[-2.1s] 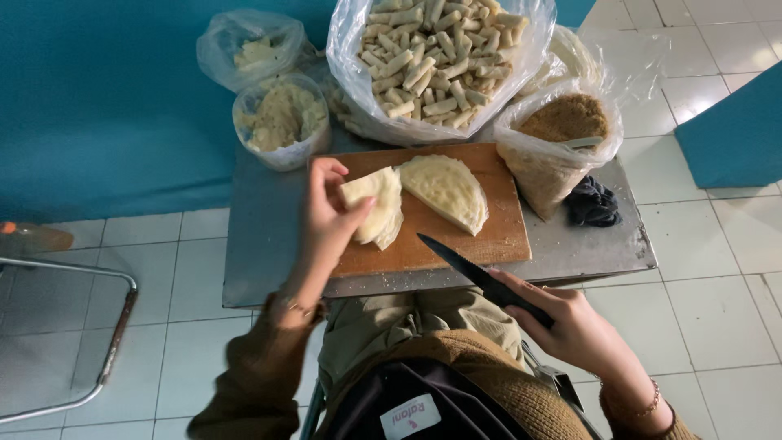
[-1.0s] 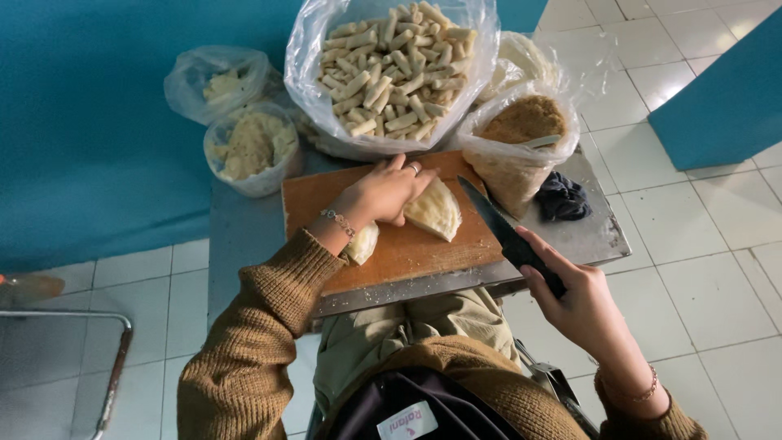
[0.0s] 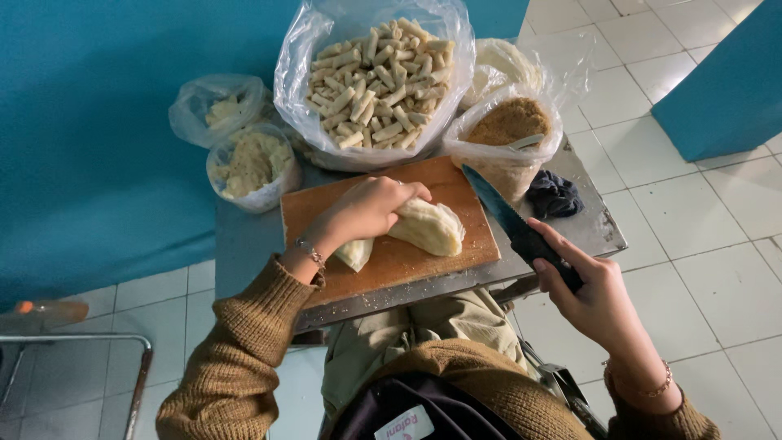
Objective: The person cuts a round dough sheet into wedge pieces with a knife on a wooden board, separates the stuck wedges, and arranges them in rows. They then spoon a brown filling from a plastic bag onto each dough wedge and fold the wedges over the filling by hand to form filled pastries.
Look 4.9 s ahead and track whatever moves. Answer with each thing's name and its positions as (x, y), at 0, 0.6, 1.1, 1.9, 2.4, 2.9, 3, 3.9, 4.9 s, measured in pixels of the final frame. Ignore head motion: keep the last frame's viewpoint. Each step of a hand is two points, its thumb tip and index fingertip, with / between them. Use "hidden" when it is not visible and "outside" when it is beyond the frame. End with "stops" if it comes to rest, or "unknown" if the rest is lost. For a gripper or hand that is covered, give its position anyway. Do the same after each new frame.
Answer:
black kitchen knife: (516, 226) (445, 247) (434, 248) (435, 251) (435, 250) (431, 242) (425, 237) (423, 235) (438, 252)
half-round dough stack: (425, 225) (421, 226) (422, 227) (426, 229) (425, 229) (436, 223) (438, 220) stops
left hand: (398, 210)/(428, 193) (403, 234)/(395, 197) (400, 238)/(434, 220) (398, 237)/(440, 216) (398, 241)/(438, 215) stops
right hand: (539, 265)/(534, 219) (463, 284)/(458, 240) (446, 284)/(440, 238) (448, 287)/(443, 243) (451, 287)/(444, 243) (442, 280)/(435, 234) (441, 277)/(435, 232) (442, 276)/(435, 232) (465, 302)/(453, 259)

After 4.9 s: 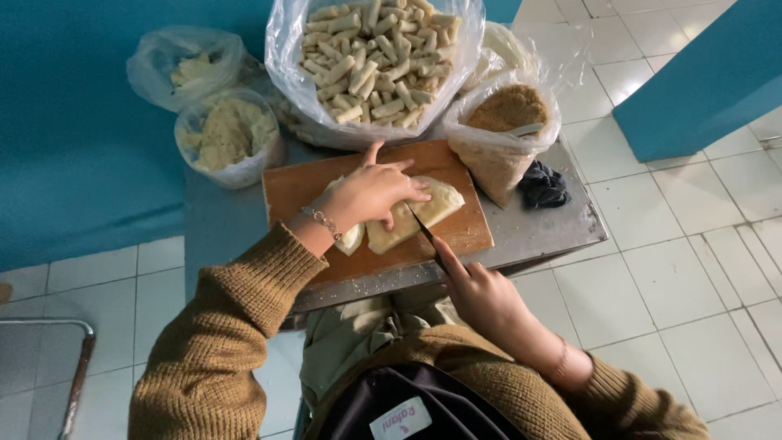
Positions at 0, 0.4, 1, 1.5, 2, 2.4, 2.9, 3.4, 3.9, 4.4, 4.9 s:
black kitchen knife: (429, 236) (451, 261) (460, 266) (431, 246) (412, 240) (403, 231) (403, 230) (359, 175) (328, 155) (374, 148) (367, 139)
wedge-shaped stack of dough sheets: hidden hidden (381, 199) (379, 194) (377, 197) (368, 184) (363, 189) (209, 221) (190, 258) (220, 249) (218, 249)
left hand: (387, 227)/(429, 199) (402, 235)/(414, 203) (373, 212)/(380, 182) (372, 200)/(377, 171) (366, 203)/(372, 176) (361, 187)/(366, 162) (352, 182)/(358, 155) (181, 237)/(137, 194) (167, 273)/(119, 238) (197, 259)/(160, 224) (198, 261)/(161, 226)
right hand: (453, 286)/(444, 243) (463, 299)/(454, 255) (477, 304)/(467, 255) (449, 289)/(444, 239) (427, 282)/(422, 238) (416, 276)/(412, 232) (421, 277)/(406, 238) (395, 206)/(367, 164) (354, 166)/(339, 156) (403, 160)/(378, 144) (400, 149)/(382, 129)

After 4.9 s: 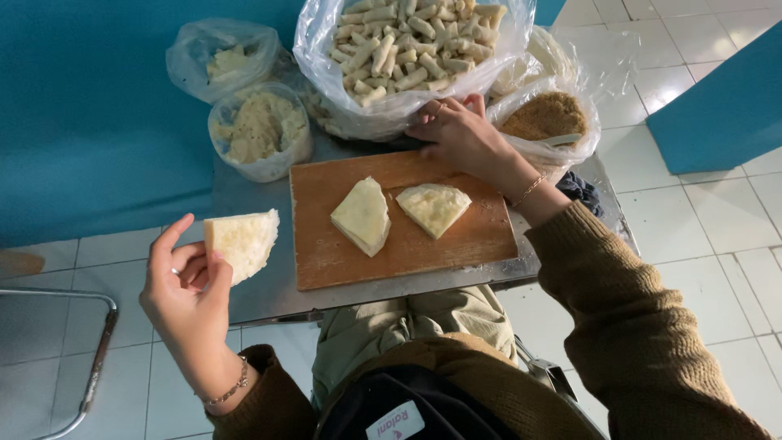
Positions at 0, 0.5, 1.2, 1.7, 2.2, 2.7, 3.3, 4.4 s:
half-round dough stack: (434, 208) (434, 208) (432, 205) (438, 226) (457, 234) (702, 97) (584, 89) hidden
wedge-shaped stack of dough sheets: (242, 244) (413, 214) hidden hidden hidden hidden hidden hidden
clear plastic bag of dough sheets: (546, 59) (546, 59) (546, 59) (546, 59) (552, 37) (529, 53) (558, 65) (555, 58)
left hand: (222, 256)/(189, 219) (391, 222)/(388, 177) (367, 208)/(365, 175) (454, 171)/(468, 145) (594, 78)/(618, 76) (607, 69)/(603, 73) (610, 56)/(596, 58) (357, 225)/(327, 206)
right hand: (426, 154)/(409, 133) (450, 228)/(431, 178) (459, 224)/(439, 214) (437, 218)/(429, 192) (456, 248)/(448, 217) (724, 94)/(701, 94) (570, 68)/(559, 71) (580, 179)/(568, 171)

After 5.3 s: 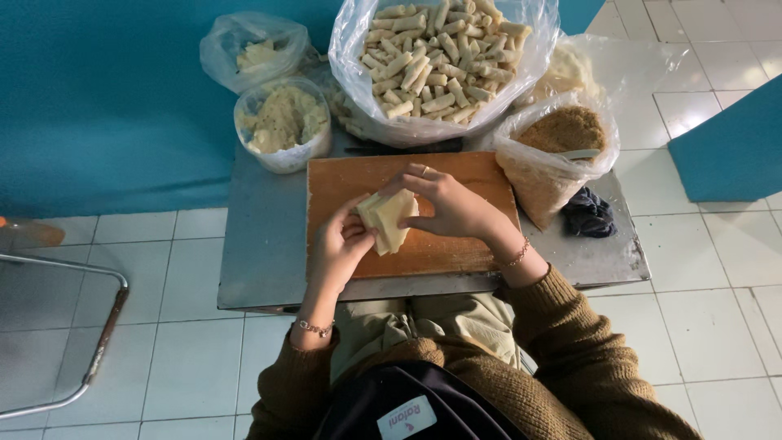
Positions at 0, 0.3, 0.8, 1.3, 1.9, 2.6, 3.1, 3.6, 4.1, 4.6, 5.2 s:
wedge-shaped stack of dough sheets: (386, 219) (389, 223) (389, 228) (345, 195) (275, 217) (270, 215) (278, 215) (359, 224) (380, 234) (403, 238) (397, 250)
thin single dough wedge: hidden hidden hidden (374, 227) (367, 226) (365, 229) (394, 240) (422, 235) stops
thin single dough wedge: hidden hidden hidden hidden hidden hidden hidden hidden hidden (433, 214) (485, 209)
left hand: (376, 232)/(366, 199) (377, 232)/(362, 190) (373, 234)/(366, 193) (357, 216)/(331, 164) (265, 223)/(252, 183) (260, 225)/(241, 181) (268, 223)/(250, 182) (357, 232)/(340, 187) (397, 259)/(389, 215) (398, 253)/(395, 217) (389, 259)/(397, 226)
right hand: (401, 227)/(385, 193) (407, 234)/(394, 204) (409, 236)/(394, 207) (353, 193)/(338, 163) (373, 216)/(371, 199) (371, 212)/(371, 212) (415, 234)/(416, 228) (416, 252)/(419, 230) (411, 244)/(402, 232) (457, 199)/(442, 199) (501, 224)/(500, 220)

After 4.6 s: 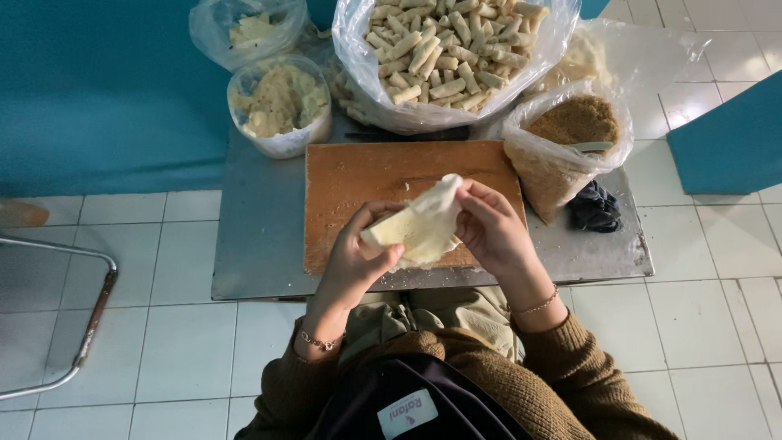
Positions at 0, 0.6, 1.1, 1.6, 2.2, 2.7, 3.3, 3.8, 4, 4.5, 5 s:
wedge-shaped stack of dough sheets: (409, 233) (402, 245) (398, 241) (400, 238) (401, 240) (399, 249) (406, 254) (400, 269) (326, 242) (309, 229) (356, 228)
thin single dough wedge: (440, 208) (496, 202) (489, 229) (475, 234) stops
thin single dough wedge: hidden hidden hidden hidden hidden hidden hidden (447, 204) (406, 164) (355, 225) (338, 247)
left hand: (404, 249)/(401, 211) (394, 254)/(402, 220) (391, 250)/(395, 215) (416, 272)/(408, 221) (414, 268)/(405, 231) (405, 263)/(402, 234) (409, 267)/(409, 235) (400, 279)/(404, 250) (320, 249)/(317, 219) (305, 233)/(295, 204) (369, 239)/(357, 215)
right hand: (464, 193)/(449, 192) (508, 219)/(508, 215) (495, 258)/(497, 245) (419, 262)/(419, 243) (422, 253)/(421, 247) (429, 268)/(420, 251) (429, 266)/(430, 259) (458, 175)/(449, 181) (424, 161)/(420, 154) (371, 259)/(364, 247) (370, 263)/(369, 243)

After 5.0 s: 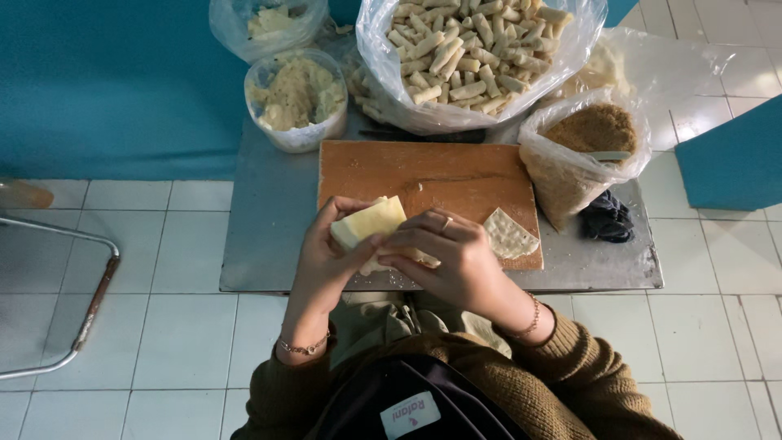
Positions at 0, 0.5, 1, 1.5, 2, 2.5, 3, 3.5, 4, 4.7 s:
wedge-shaped stack of dough sheets: (370, 227) (387, 239) (392, 251) (292, 221) (345, 220) (378, 232) (386, 237) (389, 238) stops
thin single dough wedge: hidden hidden (422, 204) (360, 175) (373, 178) stops
left hand: (382, 239)/(371, 214) (406, 267)/(389, 223) (389, 266)/(387, 227) (285, 233)/(277, 195) (346, 233)/(333, 196) (388, 263)/(376, 211) (396, 262)/(385, 218) (400, 260)/(388, 219) (402, 263)/(390, 222) (408, 265)/(392, 223)
right hand: (384, 263)/(384, 243) (410, 250)/(405, 243) (445, 184)/(437, 190) (386, 177)/(376, 166) (393, 221)/(389, 203) (412, 248)/(402, 237) (423, 261)/(408, 244) (421, 261)/(412, 245) stops

